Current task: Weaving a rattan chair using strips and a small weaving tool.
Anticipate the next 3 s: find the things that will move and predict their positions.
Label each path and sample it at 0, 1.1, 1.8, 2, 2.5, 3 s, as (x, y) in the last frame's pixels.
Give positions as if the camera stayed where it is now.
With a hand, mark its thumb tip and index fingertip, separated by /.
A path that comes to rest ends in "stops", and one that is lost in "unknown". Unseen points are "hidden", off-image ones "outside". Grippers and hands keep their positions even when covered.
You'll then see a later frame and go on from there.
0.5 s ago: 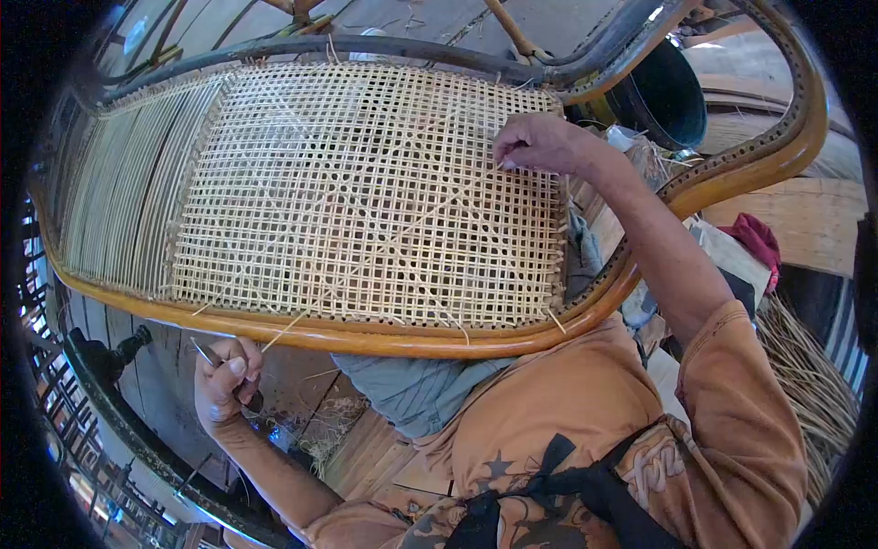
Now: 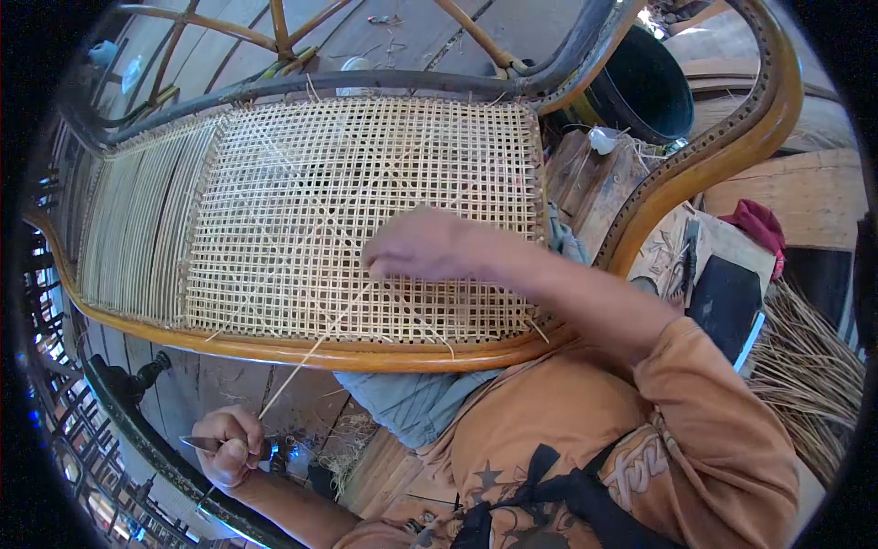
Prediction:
small metal weaving tool: (219, 446) (387, 284) (352, 245) (361, 235) (367, 243) (392, 236)
long thin rattan strip: (316, 346) (472, 169) (442, 221) (448, 225) (437, 218) (413, 227)
left hand: (232, 447)/(238, 452) (414, 184)/(420, 227) (391, 229)/(383, 232) (401, 226)/(395, 226) (419, 230)/(394, 233) (379, 240)/(361, 250)
right hand: (383, 264)/(382, 255) (538, 125)/(528, 144) (471, 217)/(480, 217) (475, 211)/(488, 213) (456, 215)/(463, 209) (417, 224)/(430, 225)

